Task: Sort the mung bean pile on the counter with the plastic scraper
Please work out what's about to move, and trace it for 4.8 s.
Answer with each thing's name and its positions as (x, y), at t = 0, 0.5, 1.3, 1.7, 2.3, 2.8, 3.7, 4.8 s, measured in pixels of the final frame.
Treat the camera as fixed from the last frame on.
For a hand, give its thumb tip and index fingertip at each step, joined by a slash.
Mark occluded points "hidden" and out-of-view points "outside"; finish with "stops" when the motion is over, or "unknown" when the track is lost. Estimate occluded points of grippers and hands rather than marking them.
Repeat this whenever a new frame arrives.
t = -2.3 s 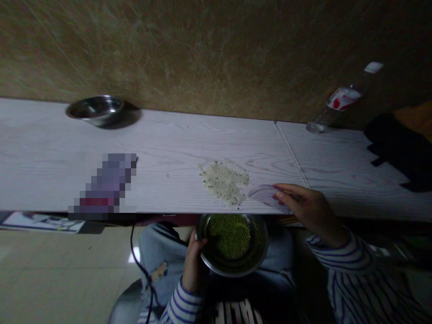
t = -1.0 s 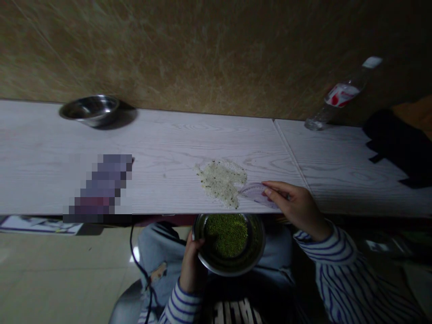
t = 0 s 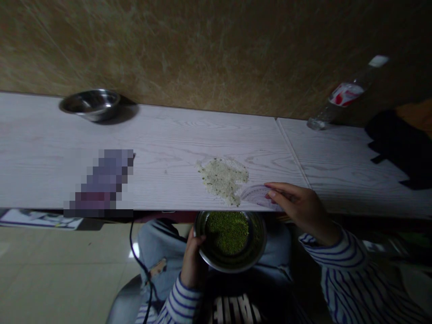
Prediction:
clear plastic protractor scraper: (257, 194) (255, 199) (257, 195) (253, 201) (245, 197) (252, 183) (256, 190) (261, 195)
right hand: (269, 192)/(261, 187) (268, 196)/(260, 192) (268, 191)/(259, 187) (265, 197)/(256, 193) (255, 193)/(246, 189) (261, 180)/(254, 175) (267, 188)/(259, 183) (272, 193)/(264, 188)

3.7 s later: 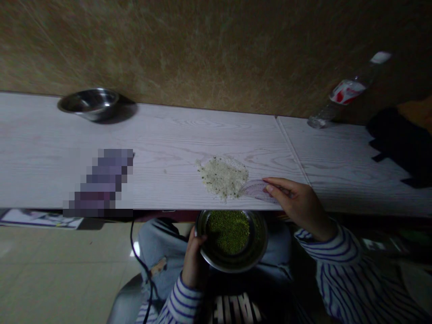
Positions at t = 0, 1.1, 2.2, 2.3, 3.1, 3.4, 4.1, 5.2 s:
clear plastic protractor scraper: (256, 189) (261, 194) (259, 195) (257, 195) (254, 198) (248, 196) (252, 196) (250, 193)
right hand: (266, 187)/(259, 182) (271, 192)/(264, 187) (270, 193)/(262, 187) (269, 193)/(260, 187) (266, 195)/(258, 190) (257, 193)/(249, 188) (263, 192)/(254, 187) (260, 189)/(251, 185)

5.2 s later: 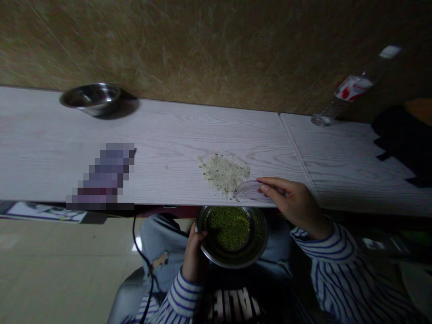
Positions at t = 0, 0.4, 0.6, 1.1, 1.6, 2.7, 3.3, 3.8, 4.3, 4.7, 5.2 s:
clear plastic protractor scraper: (251, 190) (252, 187) (249, 191) (255, 193) (253, 194) (254, 193) (249, 193) (249, 194) (248, 196) (242, 195) (241, 179)
right hand: (262, 186)/(253, 181) (262, 184)/(254, 179) (260, 187)/(251, 182) (266, 190)/(257, 185) (265, 190)/(256, 185) (265, 190)/(257, 185) (261, 190)/(252, 185) (261, 191)/(253, 186) (259, 192)/(251, 187) (256, 191)/(246, 186) (251, 175)/(243, 170)

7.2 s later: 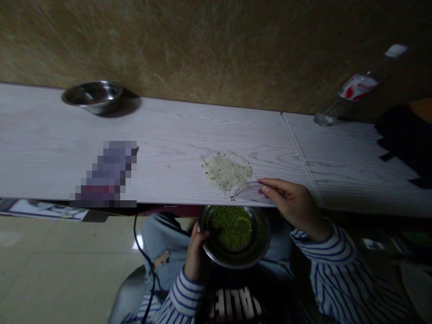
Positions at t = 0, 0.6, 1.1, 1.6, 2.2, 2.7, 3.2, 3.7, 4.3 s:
clear plastic protractor scraper: (251, 191) (247, 192) (248, 193) (246, 191) (245, 190) (246, 192) (240, 193) (235, 176) (247, 169)
right hand: (261, 187)/(254, 182) (257, 187)/(248, 183) (259, 188)/(250, 184) (257, 186)/(247, 182) (253, 184)/(244, 181) (253, 187)/(244, 183) (250, 187)/(240, 184) (244, 171)/(236, 167) (255, 166)/(250, 160)

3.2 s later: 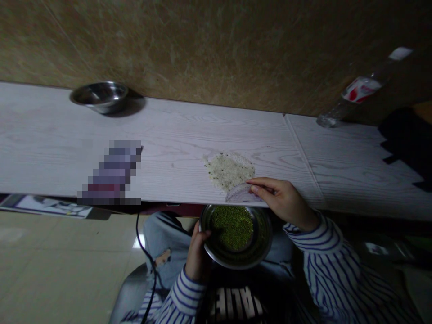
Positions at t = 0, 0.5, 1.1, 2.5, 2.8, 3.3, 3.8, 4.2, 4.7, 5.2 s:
clear plastic protractor scraper: (242, 193) (238, 176) (250, 169) (249, 194) (245, 184) (241, 180) (249, 172) (242, 173) (245, 177) (259, 182)
right hand: (252, 187)/(243, 184) (247, 172)/(239, 168) (258, 166)/(253, 160) (259, 189)/(250, 185) (256, 180)/(249, 176) (252, 178)/(245, 173) (259, 169)/(252, 163) (250, 169)/(242, 165) (254, 172)/(247, 169) (266, 177)/(259, 174)

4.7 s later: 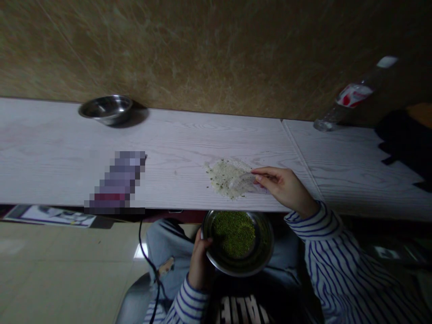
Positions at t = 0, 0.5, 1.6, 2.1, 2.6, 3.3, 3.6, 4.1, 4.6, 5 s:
clear plastic protractor scraper: (246, 182) (259, 186) (258, 195) (255, 196) (253, 194) (249, 192) (248, 194) (248, 195) (248, 196) (259, 193)
right hand: (254, 177)/(247, 174) (266, 182)/(259, 179) (268, 190)/(259, 188) (264, 190)/(256, 187) (264, 189)/(255, 186) (259, 187)/(251, 183) (256, 188)/(248, 185) (257, 189)/(248, 186) (256, 190)/(247, 187) (268, 188)/(260, 185)

